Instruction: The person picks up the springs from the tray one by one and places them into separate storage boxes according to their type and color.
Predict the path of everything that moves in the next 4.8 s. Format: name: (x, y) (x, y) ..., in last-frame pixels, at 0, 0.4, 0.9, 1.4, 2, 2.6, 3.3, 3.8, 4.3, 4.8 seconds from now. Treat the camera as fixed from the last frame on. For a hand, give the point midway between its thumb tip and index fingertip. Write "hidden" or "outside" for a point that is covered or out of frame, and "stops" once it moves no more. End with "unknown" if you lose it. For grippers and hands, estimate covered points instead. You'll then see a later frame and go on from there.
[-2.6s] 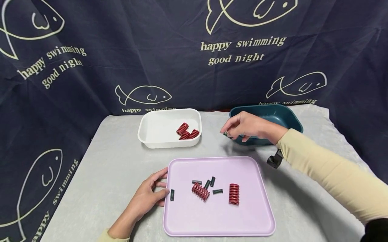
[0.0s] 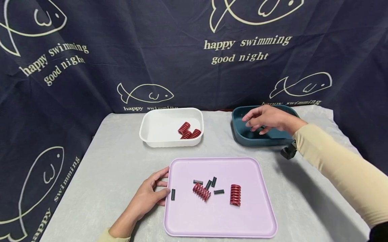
small dark green spring: (213, 182) (213, 182) (213, 182) (213, 182) (213, 182) (214, 182) (211, 179) (214, 170) (222, 151) (240, 132)
right hand: (249, 122) (243, 129) (232, 144) (223, 158) (218, 176) (217, 181) (216, 178) (218, 169) (228, 149) (243, 129)

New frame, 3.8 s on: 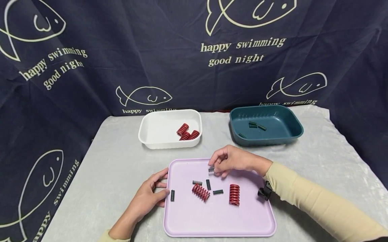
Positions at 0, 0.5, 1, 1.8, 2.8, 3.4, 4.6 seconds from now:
small dark green spring: (212, 170) (221, 152) (237, 132) (251, 120) (254, 125) hidden (253, 121)
right hand: (217, 169) (226, 149) (240, 129) (256, 118) (256, 128) (253, 123) (222, 145)

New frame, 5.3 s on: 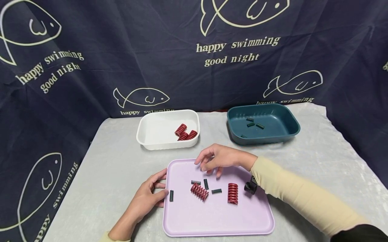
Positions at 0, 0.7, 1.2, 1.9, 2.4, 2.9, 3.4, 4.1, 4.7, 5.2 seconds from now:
small dark green spring: (196, 182) (195, 181) (193, 183) (197, 176) (205, 161) (221, 137) (239, 121) (248, 125) (248, 133) (244, 135)
large red spring: (199, 192) (199, 192) (194, 200) (180, 223) stops
right hand: (203, 168) (198, 181) (196, 185) (201, 178) (208, 161) (224, 136) (242, 119) (251, 123) (254, 128) (250, 123)

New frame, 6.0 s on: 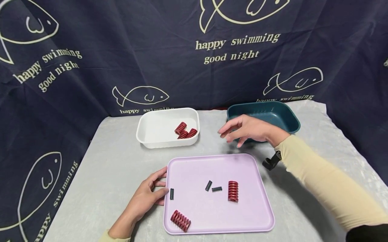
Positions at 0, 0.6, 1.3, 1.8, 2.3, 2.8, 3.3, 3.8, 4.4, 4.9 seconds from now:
small dark green spring: (209, 186) (209, 186) (207, 187) (207, 189) (207, 186) (209, 169) (223, 142) (241, 119) (249, 124) (248, 129)
right hand: (227, 137) (213, 167) (210, 184) (209, 189) (210, 185) (213, 168) (226, 141) (246, 120) (252, 123) (252, 127)

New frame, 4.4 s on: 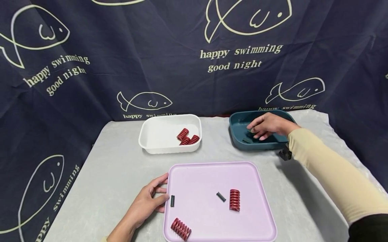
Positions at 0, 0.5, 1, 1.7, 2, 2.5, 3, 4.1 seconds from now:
right hand: (254, 130) (254, 134) (254, 132) (227, 130) (214, 143) (196, 168) (180, 191) (182, 203)

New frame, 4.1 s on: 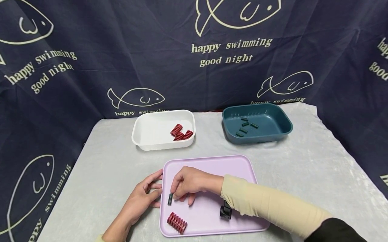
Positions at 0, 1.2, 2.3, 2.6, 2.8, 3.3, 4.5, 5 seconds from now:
small dark green spring: (170, 199) (179, 188) (214, 138) (227, 124) (236, 117) (251, 115) (247, 134) (247, 134)
right hand: (177, 198) (186, 190) (219, 139) (232, 124) (239, 117) (254, 114) (259, 115) (249, 125)

